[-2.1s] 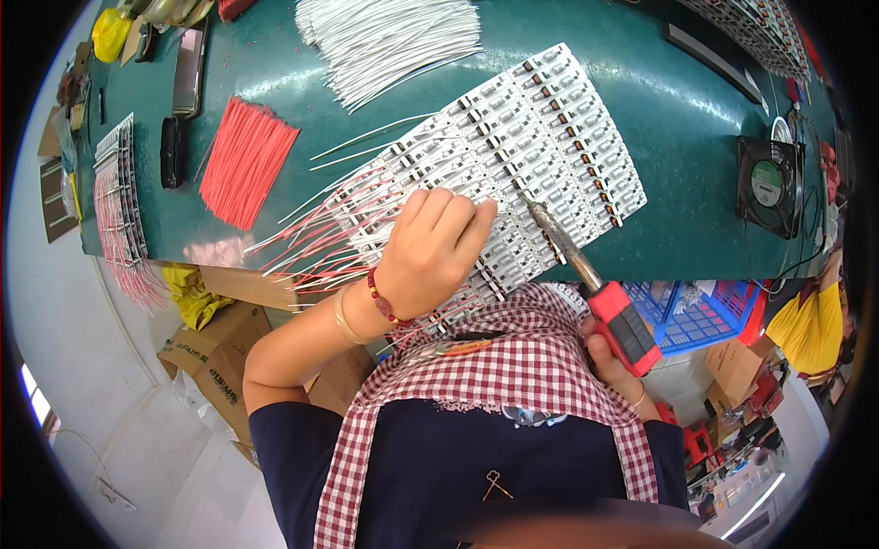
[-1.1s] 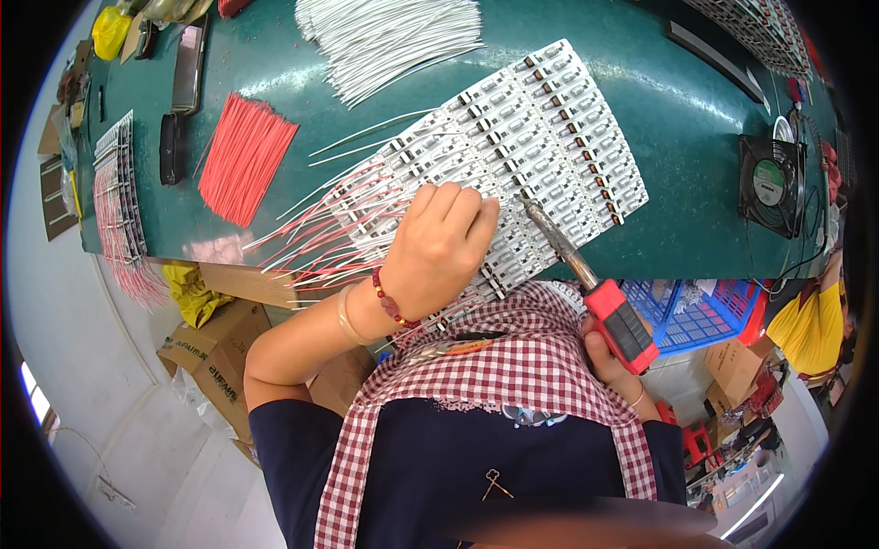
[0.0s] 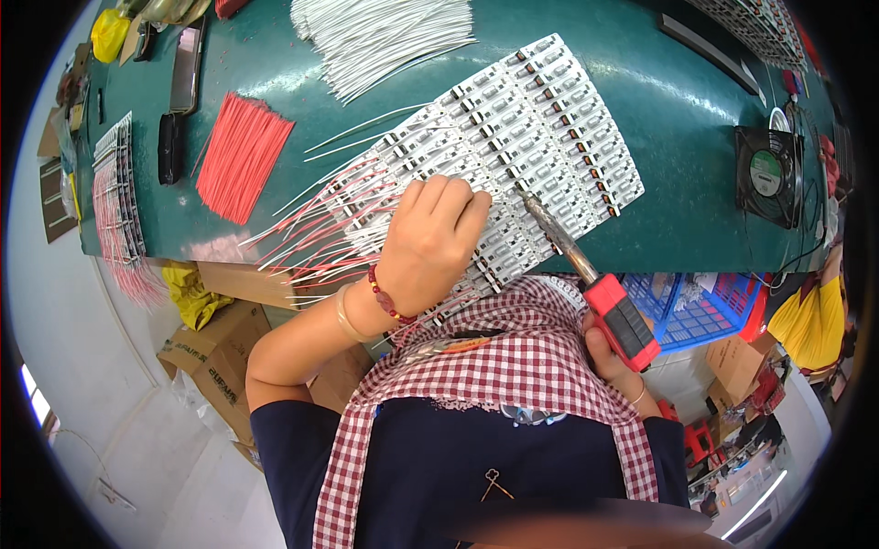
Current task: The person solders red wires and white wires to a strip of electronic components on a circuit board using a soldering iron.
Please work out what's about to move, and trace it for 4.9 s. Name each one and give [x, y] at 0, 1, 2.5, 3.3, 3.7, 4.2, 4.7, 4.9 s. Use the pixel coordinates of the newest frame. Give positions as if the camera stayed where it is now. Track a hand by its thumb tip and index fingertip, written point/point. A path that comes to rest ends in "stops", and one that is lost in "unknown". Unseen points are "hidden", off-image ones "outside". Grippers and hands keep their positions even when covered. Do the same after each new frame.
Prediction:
red and black soldering gun: [607, 296] [599, 302] [601, 310] [614, 321] [613, 320] [616, 316] [608, 317] [603, 319]
small bunch of white wires: [444, 205] [452, 215] [462, 227] [466, 237] [460, 231] [458, 226] [464, 239] [463, 239]
left hand: [465, 220]/[482, 197] [472, 229]/[494, 208] [477, 244]/[502, 222] [482, 252]/[506, 234] [480, 244]/[502, 227] [483, 225]/[492, 219] [487, 259]/[501, 236] [483, 253]/[504, 236]
right hand: [578, 333]/[589, 300] [576, 335]/[586, 315] [581, 341]/[589, 317] [588, 348]/[599, 321] [588, 348]/[597, 325] [590, 349]/[598, 324] [586, 346]/[593, 327] [586, 347]/[594, 331]

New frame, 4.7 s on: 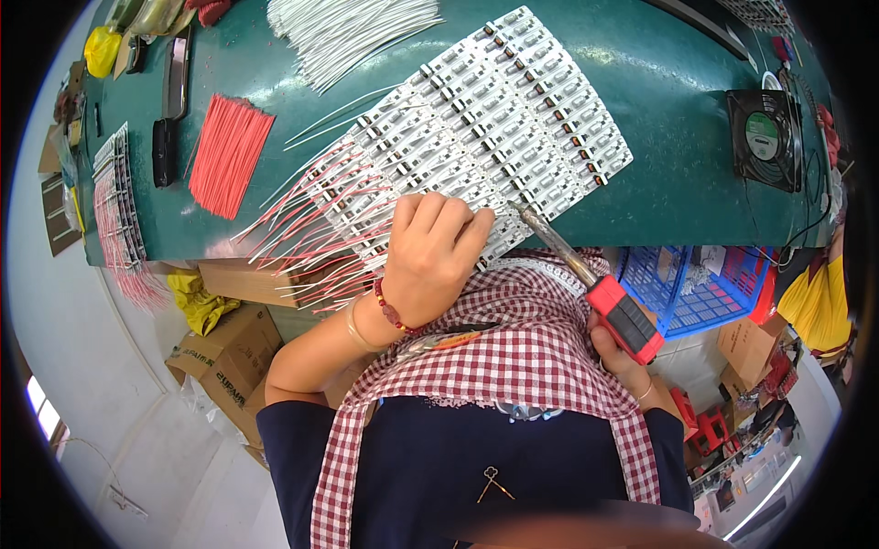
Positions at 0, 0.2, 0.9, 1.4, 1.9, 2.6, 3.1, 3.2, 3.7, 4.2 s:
red and black soldering gun: [608, 298] [603, 300] [619, 313] [610, 308] [620, 310] [613, 312] [624, 311] [635, 301] [690, 246] [694, 210]
small bunch of white wires: [446, 220] [446, 220] [457, 228] [457, 226] [464, 234] [467, 235] [464, 235] [455, 239] [341, 50] hidden
left hand: [472, 239]/[484, 214] [468, 233]/[487, 214] [477, 245]/[497, 223] [477, 239]/[496, 221] [481, 243]/[502, 225] [490, 246]/[507, 229] [485, 246]/[503, 231] [477, 249]/[495, 234] [382, 42]/[371, 44] [265, 125]/[254, 124]
right hand: [587, 329]/[593, 309] [586, 331]/[593, 313] [593, 345]/[601, 318] [590, 339]/[597, 312] [595, 339]/[603, 310] [593, 339]/[602, 322] [597, 338]/[602, 315] [593, 337]/[595, 313] [672, 290]/[655, 240] [686, 246]/[659, 208]

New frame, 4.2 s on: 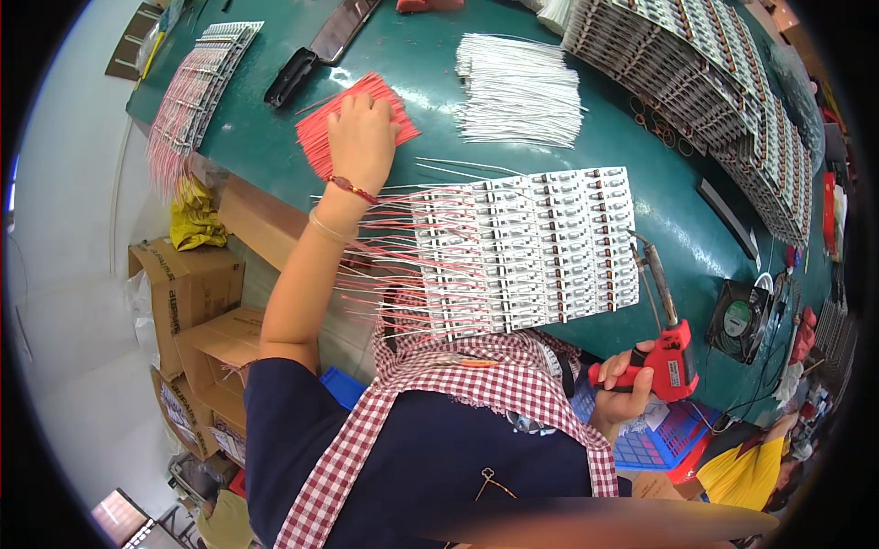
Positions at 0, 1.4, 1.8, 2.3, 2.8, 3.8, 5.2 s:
red and black soldering gun: [668, 350] [666, 344] [664, 332] [634, 308] [593, 286] [587, 293] [590, 312]
small bunch of red wires: [363, 125] [375, 128] [455, 161] [467, 192] [468, 188] [468, 194] [474, 204]
left hand: [393, 125]/[386, 118] [397, 122]/[403, 114] [488, 161]/[499, 156] [498, 194]/[519, 186] [499, 197]/[518, 187] [502, 201]/[519, 190] [512, 213]/[526, 202]
right hand: [653, 372]/[644, 341] [650, 366]/[640, 339] [655, 351]/[641, 328] [619, 339]/[607, 316] [570, 319]/[571, 322] [553, 329]/[565, 324] [563, 345]/[565, 338]

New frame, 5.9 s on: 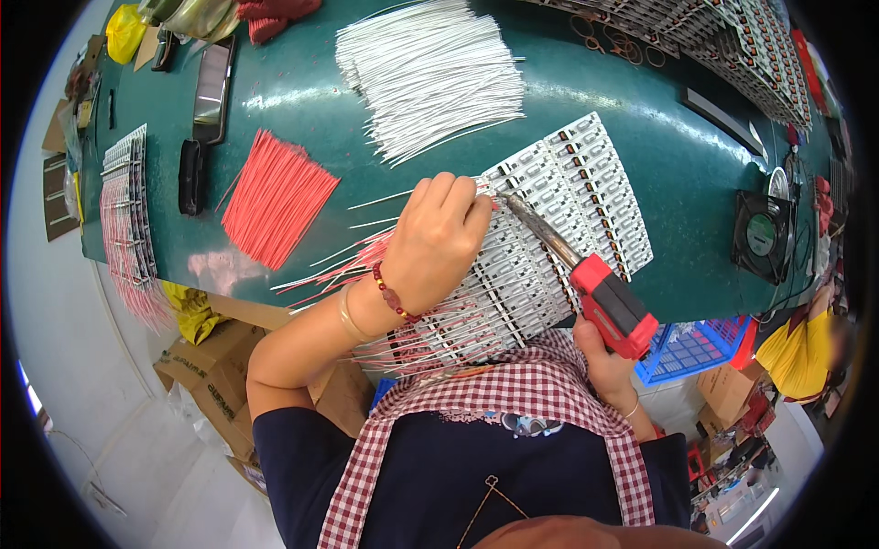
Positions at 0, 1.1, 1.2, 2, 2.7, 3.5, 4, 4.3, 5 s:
red and black soldering gun: [595, 281] [606, 284] [605, 284] [602, 294] [608, 297] [604, 308] stops
small bunch of red wires: [427, 228] [427, 228] [428, 227] [437, 236] [439, 238] [443, 247] stops
left hand: [476, 217]/[485, 205] [476, 216]/[484, 205] [477, 216]/[484, 205] [478, 231]/[496, 214] [476, 230]/[493, 215] [481, 244]/[497, 226] [486, 240]/[501, 226] stops
right hand: [567, 328]/[575, 318] [580, 325]/[582, 323] [583, 324]/[583, 325] [578, 341]/[578, 329] [584, 337]/[583, 335] [583, 346]/[581, 342] [574, 353]/[577, 341] stops

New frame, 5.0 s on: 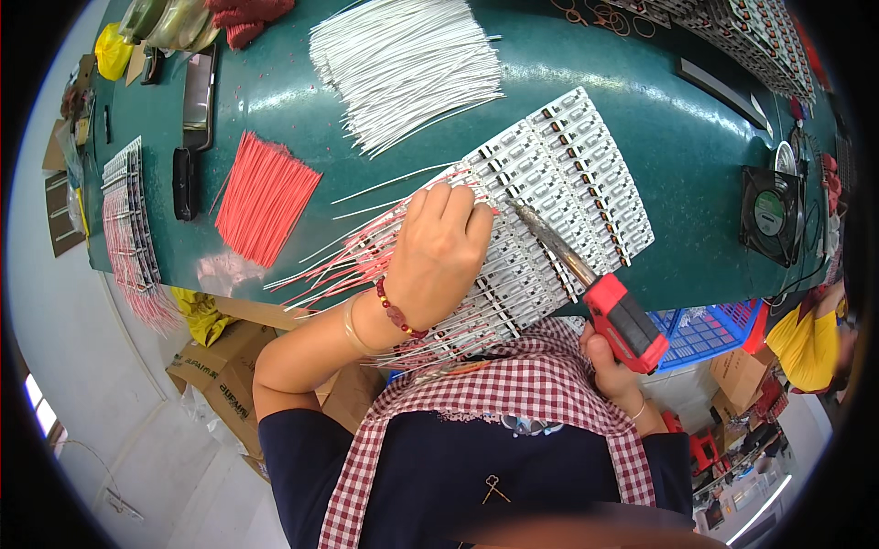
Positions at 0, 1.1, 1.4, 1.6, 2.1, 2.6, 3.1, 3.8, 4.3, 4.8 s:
small bunch of red wires: [431, 237] [426, 239] [426, 232] [429, 237] [433, 239] [435, 243] [431, 237] [421, 224] [438, 246] [442, 255]
left hand: [475, 224]/[486, 215] [468, 233]/[478, 222] [471, 233]/[479, 221] [469, 235]/[480, 224] [476, 231]/[483, 225] [480, 230]/[482, 227] [476, 233]/[487, 223] [459, 225]/[469, 213] [477, 254]/[492, 234] [482, 258]/[495, 235]

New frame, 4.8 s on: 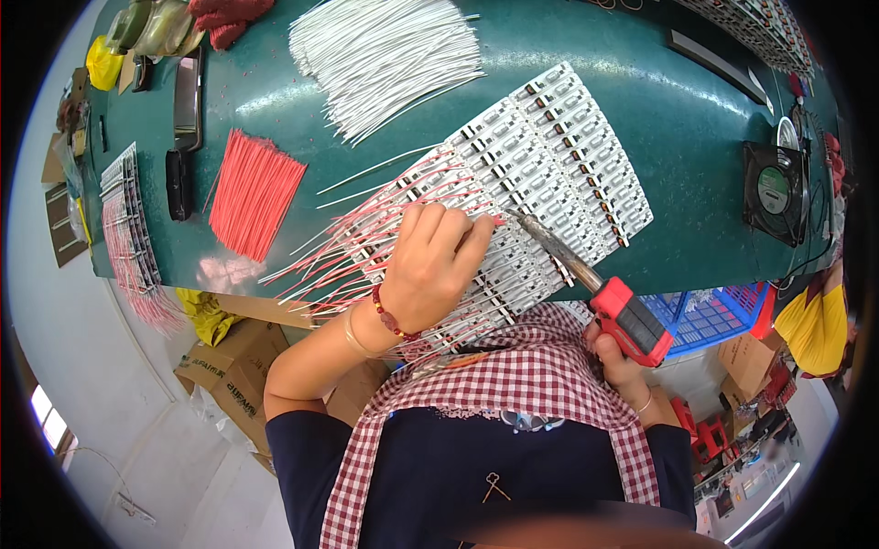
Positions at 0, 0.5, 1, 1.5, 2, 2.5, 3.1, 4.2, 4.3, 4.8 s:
red and black soldering gun: [614, 299] [605, 303] [604, 300] [630, 305] [625, 306] [613, 306] [610, 307] [619, 318] stops
small bunch of red wires: [431, 243] [434, 246] [433, 247] [437, 246] [444, 255] [444, 253] [446, 252] [455, 265] stops
left hand: [473, 244]/[485, 220] [476, 244]/[485, 221] [472, 240]/[490, 219] [474, 237]/[489, 218] [478, 254]/[500, 230] [480, 249]/[498, 231] [482, 242]/[496, 233] [494, 263]/[504, 241] [496, 261]/[505, 241] [492, 254]/[508, 242]
right hand: [588, 340]/[588, 329] [581, 344]/[585, 330] [580, 346]/[584, 333] [608, 354]/[602, 313] [603, 355]/[596, 338] [594, 351]/[591, 342] [585, 353]/[587, 340] [593, 359]/[593, 348] stops

